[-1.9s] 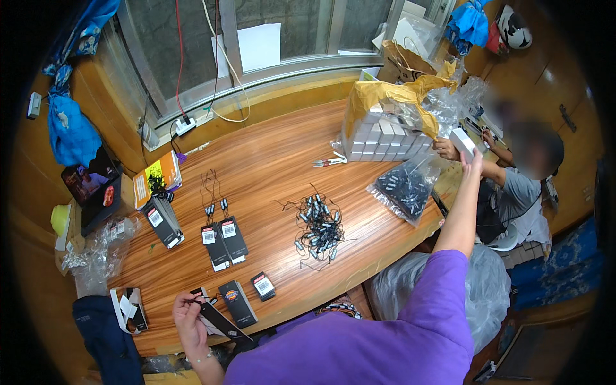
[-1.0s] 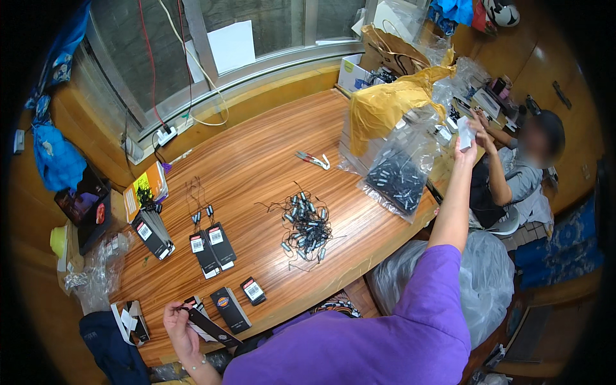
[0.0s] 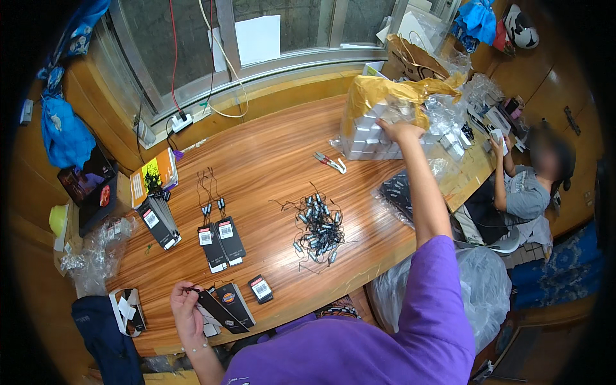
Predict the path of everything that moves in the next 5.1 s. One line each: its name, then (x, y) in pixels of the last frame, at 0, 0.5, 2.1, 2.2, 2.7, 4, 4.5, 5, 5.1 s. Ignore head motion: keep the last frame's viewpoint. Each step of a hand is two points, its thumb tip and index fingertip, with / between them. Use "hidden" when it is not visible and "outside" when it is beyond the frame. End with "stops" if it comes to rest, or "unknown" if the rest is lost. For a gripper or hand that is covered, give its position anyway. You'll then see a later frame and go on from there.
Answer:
plastic bag of white boxes with yellow tape: (387, 119) (358, 103) (331, 85) stops
bunch of black hang tags with string fastener: (218, 311) (212, 309) (241, 313) (240, 313) (246, 308) (268, 303) (240, 274) (264, 303) (266, 301)
left hand: (195, 293)/(188, 283) (190, 289)/(183, 281) (222, 289)/(219, 277) (221, 289)/(219, 277) (228, 287)/(224, 277) (252, 289)/(245, 267) (251, 275)/(241, 260) (255, 290)/(247, 272) (257, 292)/(246, 270)
right hand: (377, 120)/(402, 118) (362, 138)/(393, 129) (247, 286)/(239, 284) (247, 286)/(239, 283) (251, 285)/(247, 277) (261, 265)/(260, 262) (255, 247)/(253, 240) (259, 260)/(244, 257) (258, 267)/(241, 256)

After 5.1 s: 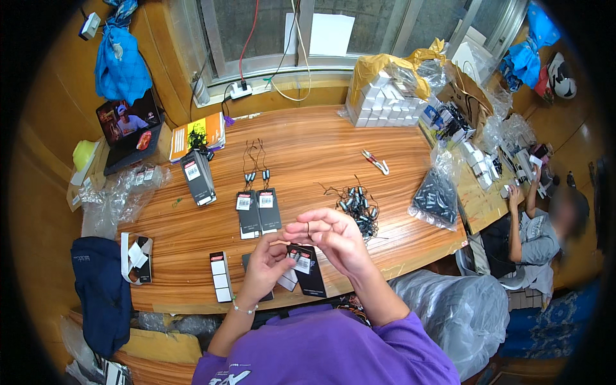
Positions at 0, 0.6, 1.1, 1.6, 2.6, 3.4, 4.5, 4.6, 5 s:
bunch of black hang tags with string fastener: (306, 269) (296, 273) (288, 258) (205, 274) (263, 237) (327, 285) (266, 264) (264, 260) (251, 252)
left hand: (293, 261)/(288, 238) (301, 248)/(307, 248) (281, 234)/(277, 228) (184, 248)/(183, 245) (255, 237)/(247, 234) (306, 261)/(302, 246) (258, 246)/(256, 236) (253, 246)/(249, 233) (237, 237)/(233, 228)
right hand: (315, 229)/(299, 216) (340, 210)/(335, 206) (286, 225)/(284, 227) (198, 232)/(207, 245) (276, 213)/(272, 212) (366, 223)/(361, 225) (304, 240)/(301, 239) (291, 243)/(288, 244) (281, 242)/(278, 244)

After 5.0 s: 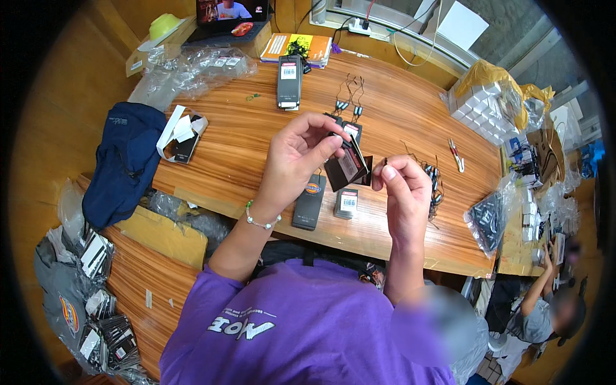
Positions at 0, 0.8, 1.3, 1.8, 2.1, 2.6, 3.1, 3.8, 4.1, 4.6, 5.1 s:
bunch of black hang tags with string fastener: (346, 165) (343, 151) (346, 152) (344, 154) (341, 187) (338, 174) (342, 158) (323, 156) (335, 151) (340, 136) (337, 142)
left hand: (340, 141)/(339, 131) (350, 139)/(354, 122) (347, 136)/(357, 127) (345, 140)/(354, 133) (344, 145)/(352, 139) (343, 134)/(332, 94) (336, 159)/(329, 145) (331, 161)/(325, 128) (348, 162)/(346, 127) (355, 142)/(357, 122) (349, 122)/(353, 117)
right hand: (384, 169)/(379, 170) (363, 148)/(358, 154) (359, 148)/(358, 148) (356, 149)/(355, 150) (353, 151)/(353, 151) (360, 124)/(350, 133) (377, 125)/(366, 121) (356, 114)/(352, 113) (372, 111)/(371, 108) (382, 96)/(377, 91) (390, 65)/(385, 65)

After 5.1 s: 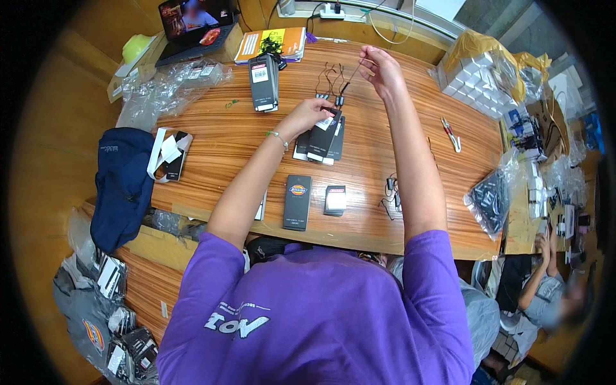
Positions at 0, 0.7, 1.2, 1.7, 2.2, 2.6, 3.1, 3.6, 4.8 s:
black hang tag with small barcode tag: hidden hidden hidden hidden hidden hidden hidden (310, 206) (228, 154)
left hand: (332, 113)/(335, 107) (333, 124)/(332, 112) (240, 131)/(240, 116) (232, 148)/(237, 137) outside (340, 246)/(353, 229) (301, 200)/(297, 173) (303, 200)/(304, 189) (207, 148)/(205, 135)
right hand: (367, 48)/(362, 48) (348, 56)/(343, 57) (276, 153)/(258, 137) outside (337, 202)/(335, 198) (351, 190)/(348, 180) (348, 199)/(348, 183) (320, 200)/(326, 176) (412, 152)/(414, 154)

